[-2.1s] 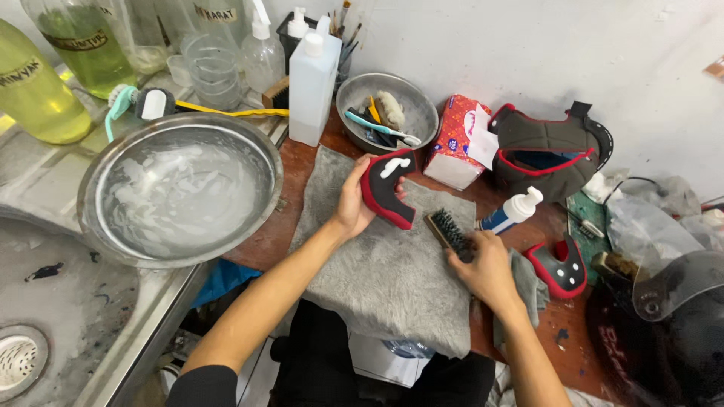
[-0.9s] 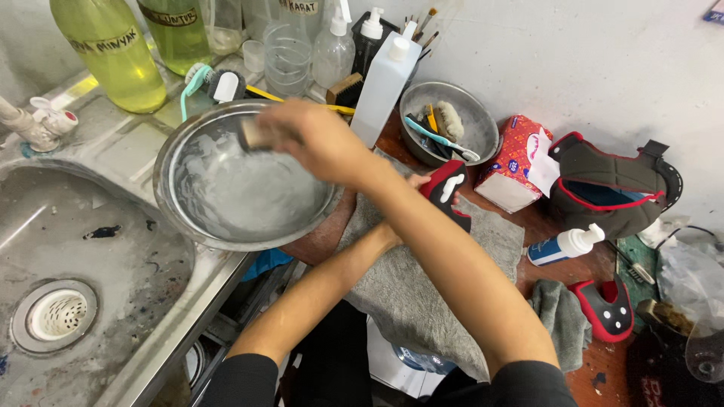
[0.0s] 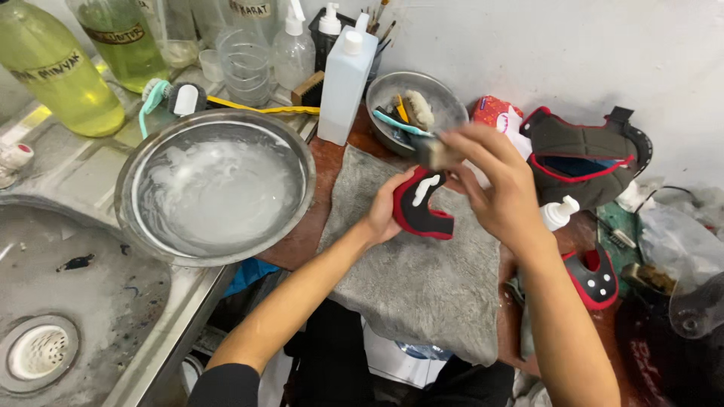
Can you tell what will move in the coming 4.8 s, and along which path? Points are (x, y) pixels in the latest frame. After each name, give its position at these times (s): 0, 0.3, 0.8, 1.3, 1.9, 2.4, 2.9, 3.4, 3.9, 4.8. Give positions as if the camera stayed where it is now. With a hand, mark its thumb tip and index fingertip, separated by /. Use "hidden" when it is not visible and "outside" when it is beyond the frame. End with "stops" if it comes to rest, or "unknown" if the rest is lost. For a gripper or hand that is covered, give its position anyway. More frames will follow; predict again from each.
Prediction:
red and black helmet cheek pad: (416, 207) (417, 204) (423, 207) (427, 209) (425, 207) (424, 199) (428, 214) (423, 206) (425, 209) (418, 182)
wooden brush with dark bristles: (436, 151) (435, 206) (438, 206) (481, 179) (455, 197) (417, 241) (475, 182) (438, 221) (453, 201) (270, 182)
left hand: (418, 165)/(434, 170) (423, 175)/(442, 179) (430, 180)/(444, 170) (434, 187)/(446, 173) (431, 185)/(442, 172) (429, 191)/(440, 171) (439, 185)/(453, 174) (435, 184)/(449, 169) (430, 186)/(444, 171) (407, 204)/(415, 190)
right hand: (453, 168)/(443, 141) (451, 216)/(439, 205) (456, 222)/(439, 210) (492, 192)/(482, 179) (471, 206)/(452, 197) (436, 261)/(413, 248) (486, 196)/(476, 183) (452, 225)/(431, 217) (468, 216)/(455, 200) (285, 172)/(268, 175)

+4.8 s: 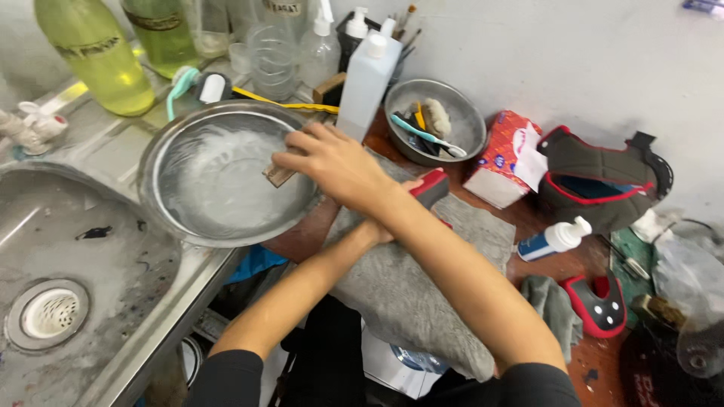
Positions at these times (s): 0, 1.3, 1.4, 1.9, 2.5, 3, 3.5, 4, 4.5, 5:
red and black helmet cheek pad: (428, 189) (427, 217) (423, 203) (429, 221) (432, 215) (429, 211) (432, 223) (432, 210) (429, 223) (429, 208)
wooden brush with dark bristles: (281, 172) (440, 213) (425, 231) (463, 206) (442, 228) (428, 239) (476, 197) (423, 251) (462, 206) (422, 240)
left hand: (415, 210)/(424, 197) (431, 193)/(449, 180) (427, 195)/(438, 189) (436, 196)/(453, 184) (443, 189)/(460, 188) (440, 190)/(456, 183) (446, 199)/(460, 187) (446, 200)/(452, 197) (440, 196)/(453, 188) (432, 198)/(436, 219)
right hand: (296, 164)/(279, 165) (456, 227)/(441, 212) (440, 241)/(422, 229) (474, 218)/(463, 204) (462, 250)/(438, 225) (440, 260)/(420, 246) (491, 214)/(476, 200) (435, 263)/(413, 258) (483, 221)/(468, 204) (437, 253)/(414, 248)

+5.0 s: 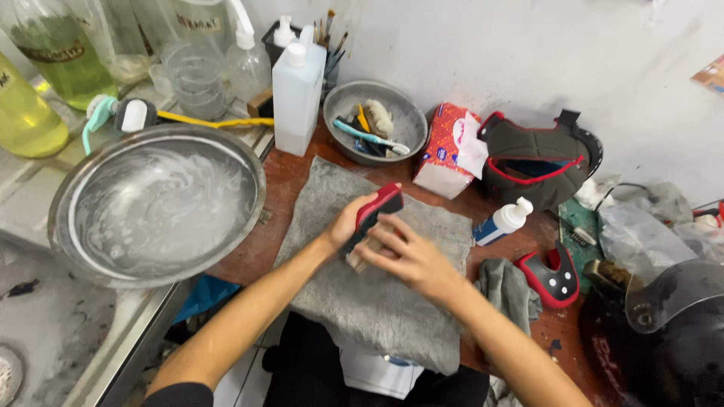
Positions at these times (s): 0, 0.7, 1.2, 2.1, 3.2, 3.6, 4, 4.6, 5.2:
red and black helmet cheek pad: (377, 210) (377, 215) (376, 216) (420, 185) (400, 209) (388, 216) (396, 239) (376, 243) (376, 225)
wooden brush with dark bristles: (362, 248) (378, 245) (447, 216) (452, 242) stops
small grey wiping cloth: (508, 292) (508, 292) (508, 292) (411, 239) (407, 257) (408, 239) (438, 307) (431, 298) (496, 304)
left hand: (378, 200)/(386, 220) (393, 189)/(406, 202) (369, 193)/(382, 205) (398, 213)/(413, 192) (380, 211)/(385, 174) (391, 246)/(389, 197) (375, 227)/(386, 182) (349, 224)/(363, 185) (345, 192)/(370, 165)
right hand: (382, 257)/(358, 256) (390, 251)/(376, 250) (442, 236)/(460, 220) (371, 267)/(406, 229) (393, 293)/(386, 276) (394, 272)/(389, 255) (469, 292)/(463, 271) (429, 302)/(436, 266) (521, 329)/(512, 289)

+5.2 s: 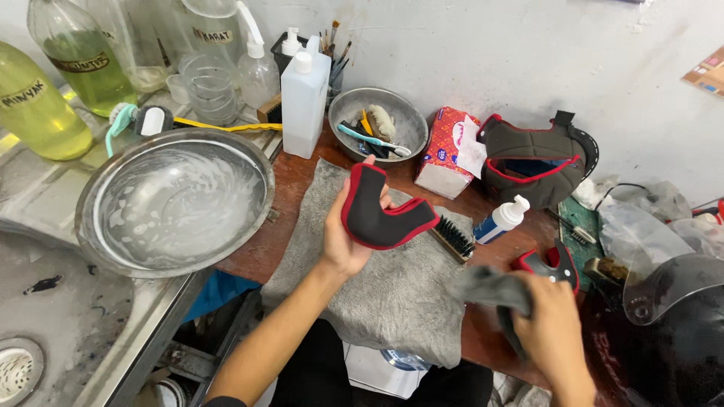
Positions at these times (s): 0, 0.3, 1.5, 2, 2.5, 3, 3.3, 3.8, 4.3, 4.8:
red and black helmet cheek pad: (379, 217) (395, 207) (378, 203) (378, 200) (377, 196) (353, 209) (328, 198) (317, 202) (319, 204) (330, 202)
small grey wiping cloth: (494, 293) (472, 306) stops
white long-handled scrub brush: (153, 121) (153, 121) (153, 121) (153, 121) (153, 121) (153, 121) (153, 121) (153, 121) (153, 119) (177, 46)
left hand: (350, 186)/(374, 161) (366, 174)/(397, 168) (362, 184)/(394, 199) (358, 179)/(393, 199) (371, 179)/(383, 177) (353, 189)/(351, 176) (264, 181)/(271, 174) (165, 140)/(130, 114) (163, 137)/(137, 109) (159, 70)/(172, 35)
right hand: (520, 319)/(511, 281) (467, 288)/(488, 243) (413, 178)/(420, 162) unknown

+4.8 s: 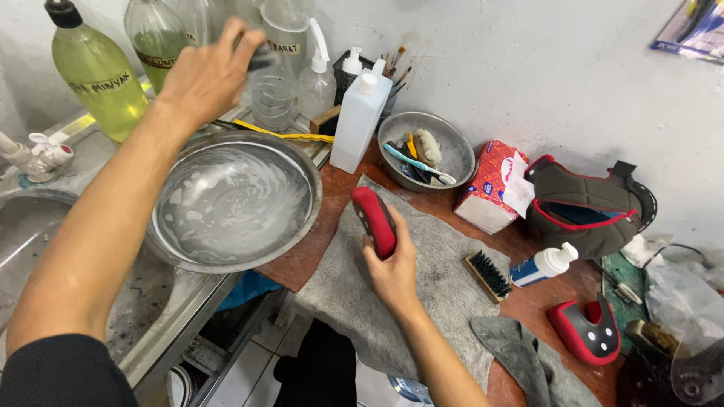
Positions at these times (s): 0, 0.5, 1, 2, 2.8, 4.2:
red and black helmet cheek pad: (374, 222) (379, 256) (388, 254) (389, 210) (414, 205) (421, 237)
white long-handled scrub brush: (258, 57) (438, 186) (396, 182) (253, 166) (275, 217) (509, 206)
left hand: (235, 76)/(254, 45) (448, 171)/(436, 121) (393, 262)/(376, 215) (372, 212)/(366, 196) (422, 196)/(426, 175) (439, 210)/(456, 220)
right hand: (369, 247)/(383, 210) (420, 241)/(422, 211) (404, 213)/(409, 199) (284, 187)/(282, 205) (293, 223)/(287, 243) (435, 258)/(445, 238)

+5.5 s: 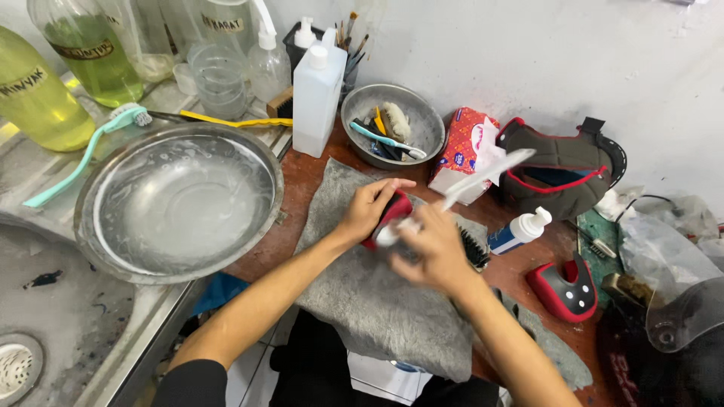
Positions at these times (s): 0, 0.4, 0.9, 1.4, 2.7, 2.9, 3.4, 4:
white long-handled scrub brush: (448, 199) (447, 194) (443, 197) (464, 182) (468, 175) (427, 198) (428, 203) (285, 159)
right hand: (392, 258)/(395, 239) (393, 245)/(403, 229) (387, 254)/(390, 231) (401, 227)/(409, 210) (397, 231)/(404, 214) (385, 255)/(390, 238) (383, 261)/(387, 242) (214, 223)/(235, 186)

